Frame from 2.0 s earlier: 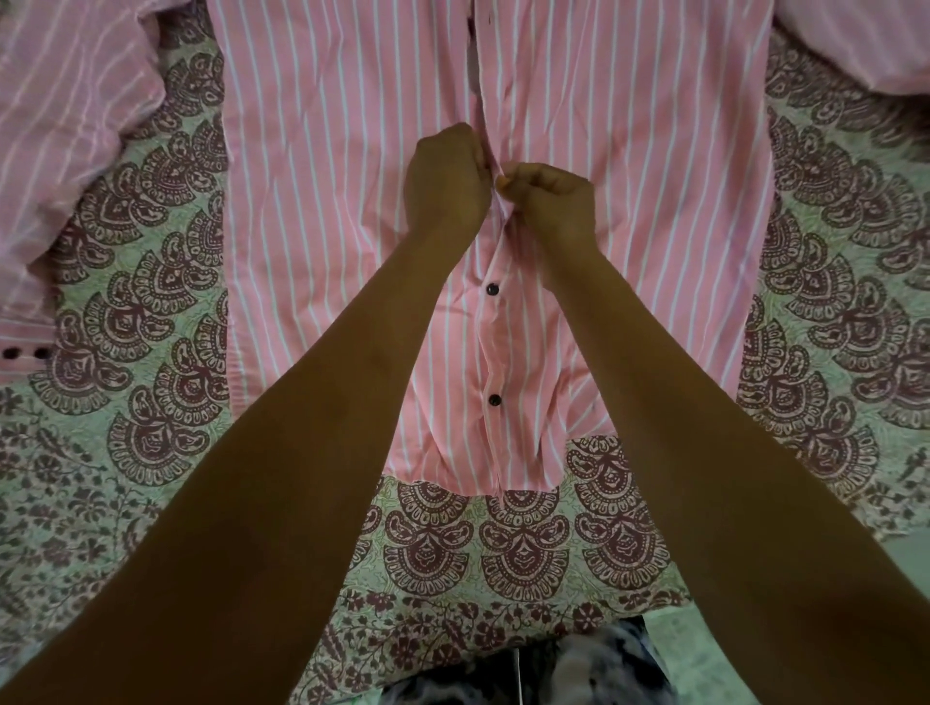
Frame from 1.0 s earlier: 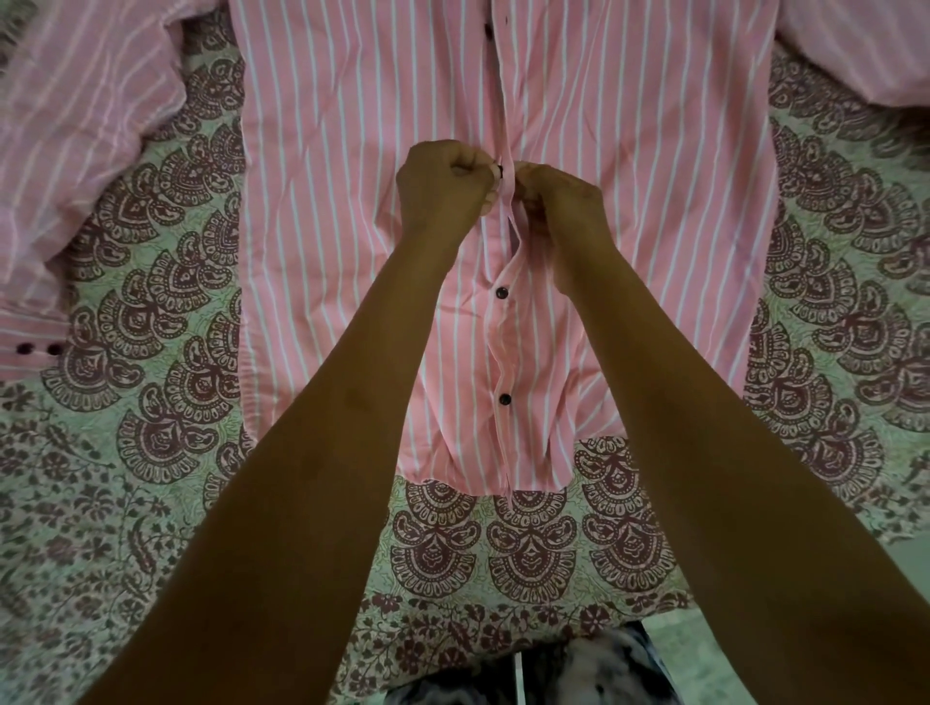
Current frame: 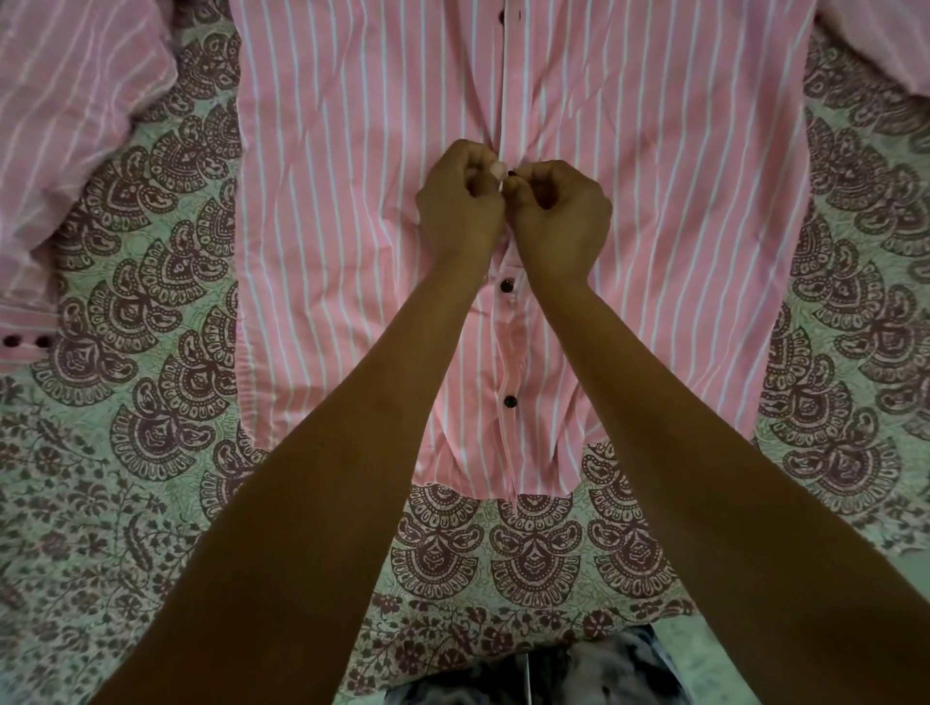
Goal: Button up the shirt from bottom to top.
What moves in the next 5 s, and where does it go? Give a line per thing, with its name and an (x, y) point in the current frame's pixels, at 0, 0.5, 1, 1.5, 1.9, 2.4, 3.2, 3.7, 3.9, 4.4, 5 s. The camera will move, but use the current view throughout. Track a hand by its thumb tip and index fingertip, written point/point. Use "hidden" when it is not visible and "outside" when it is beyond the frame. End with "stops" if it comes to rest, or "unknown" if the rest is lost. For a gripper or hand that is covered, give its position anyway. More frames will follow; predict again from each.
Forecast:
pink striped shirt: (516, 142) (521, 134) (535, 121) (517, 133) (525, 137) (532, 142) (526, 135) (527, 133) (527, 135) (527, 138) (520, 140)
left hand: (480, 185)/(498, 173) (508, 157)/(511, 162) (501, 139)/(507, 149) (462, 91)/(492, 64) (501, 33)/(518, 9) (485, 11)/(493, 8) outside outside outside outside outside
right hand: (515, 180)/(509, 177) (527, 170)/(519, 172) (529, 157)/(526, 164) (548, 73)/(538, 64) (545, 32)/(548, 20) (556, 17)/(556, 29) (549, 1)/outside outside outside/(541, 0) outside (521, 10)/(528, 7)

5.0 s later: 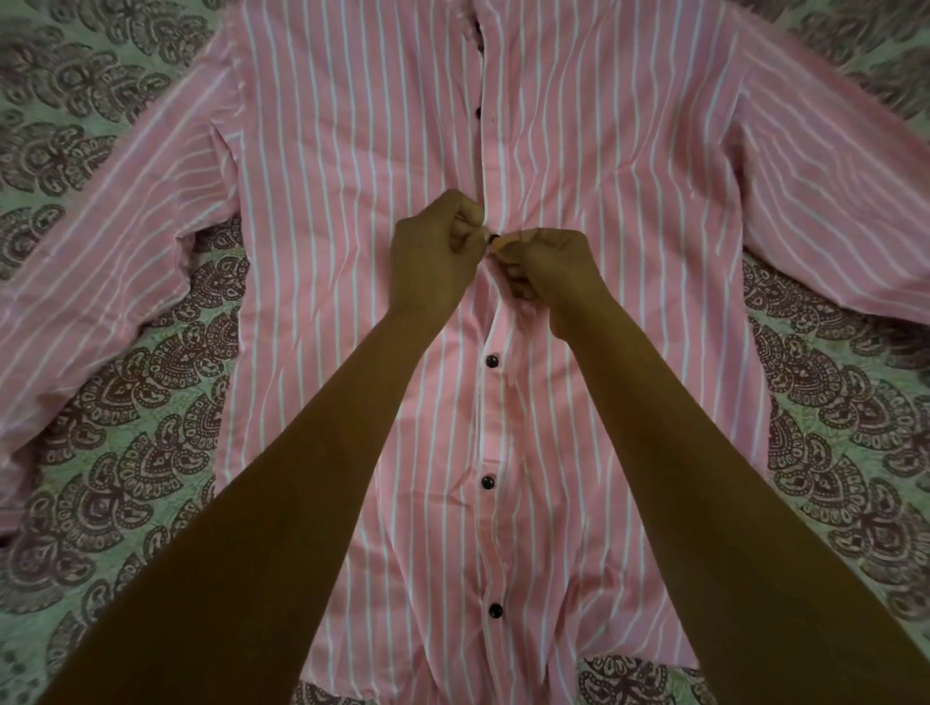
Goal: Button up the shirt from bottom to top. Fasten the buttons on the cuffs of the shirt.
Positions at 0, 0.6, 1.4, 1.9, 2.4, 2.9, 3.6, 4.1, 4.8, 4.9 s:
pink striped shirt: (496, 346) (495, 350) (499, 346) (498, 344) (498, 350) (498, 352) (496, 350) (519, 355) stops
left hand: (475, 232)/(473, 225) (454, 126)/(479, 107) (482, 106)/(490, 104) (477, 112)/(486, 108) (487, 114)/(487, 111) (470, 110)/(475, 109) (467, 120)/(465, 118) (523, 243)/(517, 202) (926, 524)/outside outside
right hand: (491, 248)/(497, 250) (485, 165)/(504, 123) (500, 125)/(498, 116) (500, 117)/(490, 118) (489, 118)/(485, 123) (488, 112)/(482, 118) (497, 134)/(487, 128) (618, 266)/(632, 222) unknown

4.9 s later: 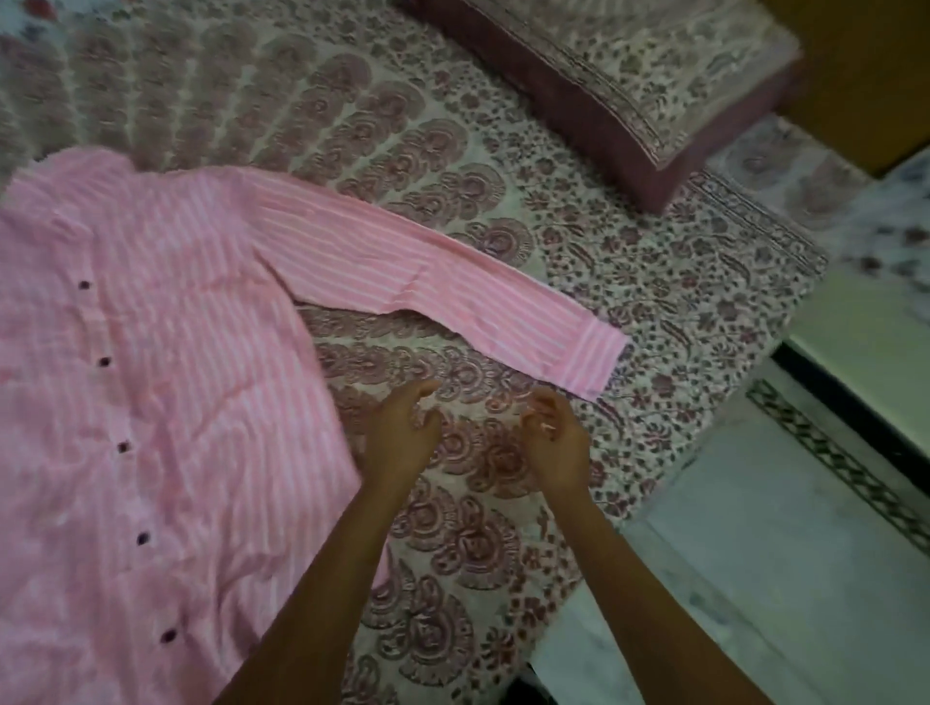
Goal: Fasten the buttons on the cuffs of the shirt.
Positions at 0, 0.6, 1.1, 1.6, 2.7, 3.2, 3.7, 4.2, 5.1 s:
pink striped shirt: (145, 429) (202, 404) (189, 360) (172, 370) (198, 367) (202, 372) (195, 375) (182, 376) (185, 377)
left hand: (436, 410)/(440, 384) (551, 400)/(553, 355) (565, 314)/(571, 320) (536, 356)/(549, 351) (543, 400)/(548, 391) (541, 402)/(544, 398) (537, 399)/(543, 396) (523, 415)/(531, 404) (528, 410)/(516, 418)
right hand: (523, 418)/(525, 391) (582, 367)/(582, 377) (594, 374)/(629, 345) (564, 402)/(569, 398) (544, 413)/(549, 405) (550, 410)/(568, 404) (569, 410)/(558, 397) (529, 405)/(534, 411) (526, 417)/(528, 416)

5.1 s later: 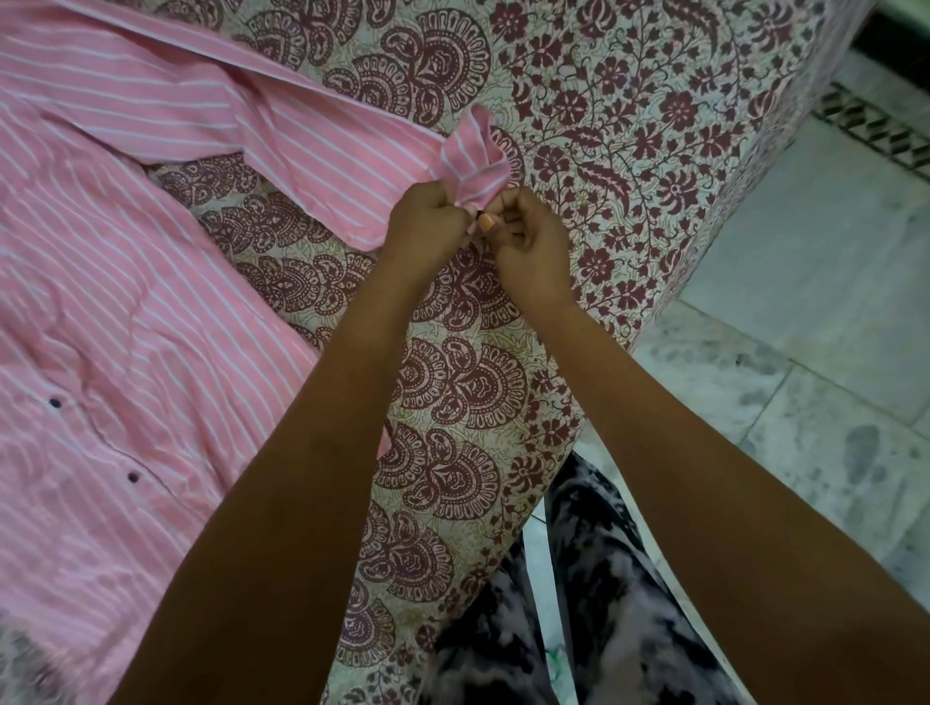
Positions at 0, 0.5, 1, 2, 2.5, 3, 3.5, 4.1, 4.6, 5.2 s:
pink striped shirt: (73, 313) (53, 316) (29, 310) (44, 380) (44, 380) (44, 380) (44, 380) (4, 415) (26, 400) (70, 376)
left hand: (478, 211)/(470, 229) (462, 223)/(470, 205) (480, 147)/(468, 102) (482, 255)/(454, 204) (375, 427)/(343, 385) outside/(73, 661) outside outside outside outside
right hand: (483, 223)/(483, 220) (516, 140)/(478, 171) (537, 156)/(534, 156) (559, 226)/(586, 190) (464, 397)/(465, 344) (144, 677)/(161, 599) outside outside outside outside

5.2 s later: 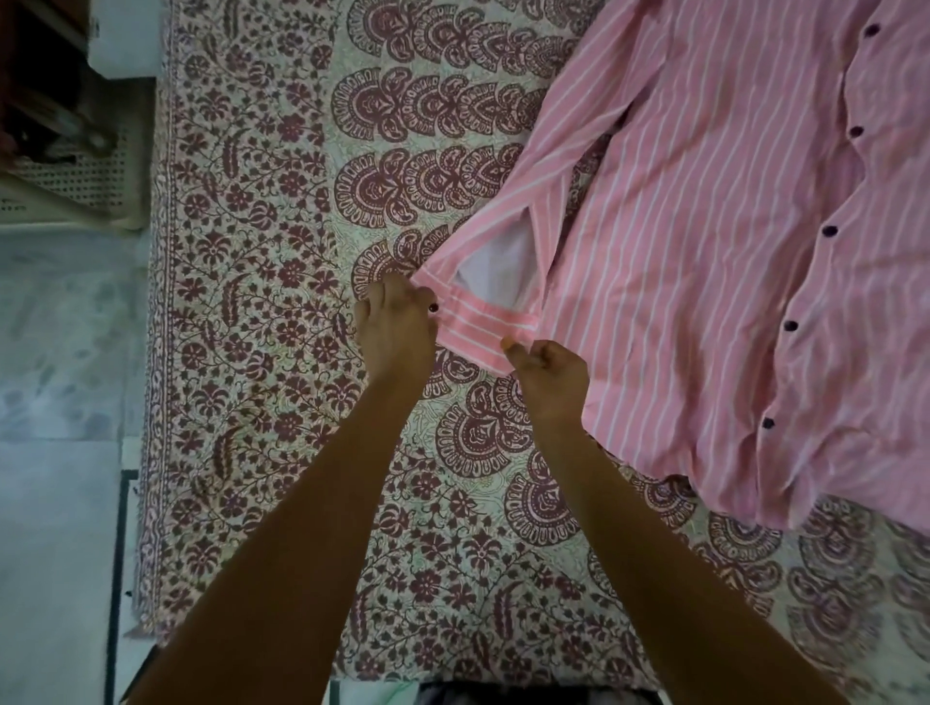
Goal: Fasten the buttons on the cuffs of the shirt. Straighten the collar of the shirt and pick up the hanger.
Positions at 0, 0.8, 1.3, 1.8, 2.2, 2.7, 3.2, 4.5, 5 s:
pink striped shirt: (821, 225) (810, 223) (812, 230) (813, 230) (818, 230) (816, 232) (816, 227) (810, 227) (782, 236)
left hand: (426, 309)/(423, 295) (465, 327)/(465, 321) (457, 329)/(469, 329) (470, 338)/(484, 330) (471, 314)/(481, 316) (471, 311)/(472, 287) (427, 308)/(419, 297) (395, 311)/(372, 271) outside/(826, 114)
right hand: (503, 341)/(530, 372) (480, 322)/(473, 326) (495, 331)/(473, 349) (481, 334)/(484, 337) (485, 318)/(491, 329) (488, 318)/(492, 319) (473, 317)/(463, 313) (553, 310)/(553, 282) outside

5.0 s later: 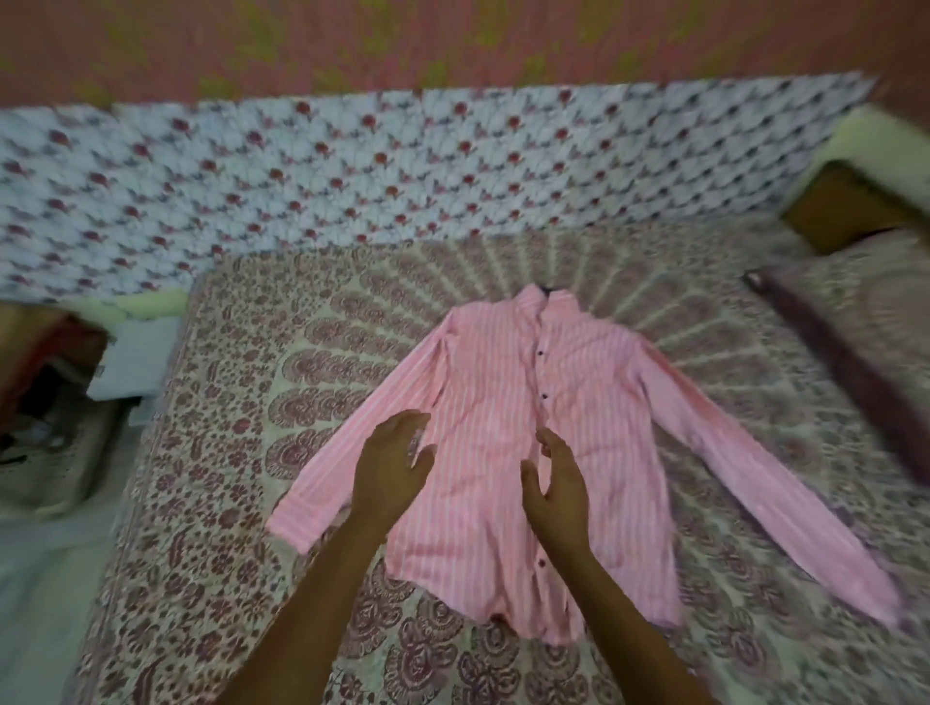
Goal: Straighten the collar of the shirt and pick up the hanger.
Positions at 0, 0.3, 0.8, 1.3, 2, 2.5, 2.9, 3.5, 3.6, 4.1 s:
pink striped shirt: (530, 443) (530, 443) (530, 443) (535, 442) (535, 439) (537, 462) (538, 454) stops
black hanger with metal hook: (548, 291) (548, 291) (548, 291) (548, 291) (558, 290) (560, 319) stops
left hand: (434, 444)/(429, 423) (538, 382)/(524, 365) (568, 317)/(558, 309) (525, 303)/(516, 291) (518, 312)/(508, 302) (517, 338)/(519, 320) (548, 298)/(536, 329) (539, 307)/(533, 318) (538, 312)/(536, 317) (539, 306)/(529, 322)
right hand: (526, 462)/(534, 430) (626, 401)/(633, 371) (629, 324)/(624, 310) (567, 324)/(576, 306) (585, 301)/(586, 302) (581, 311)/(581, 324) (582, 308)/(574, 327) (603, 326)/(599, 329) (603, 320)/(603, 326) (585, 298)/(595, 302)

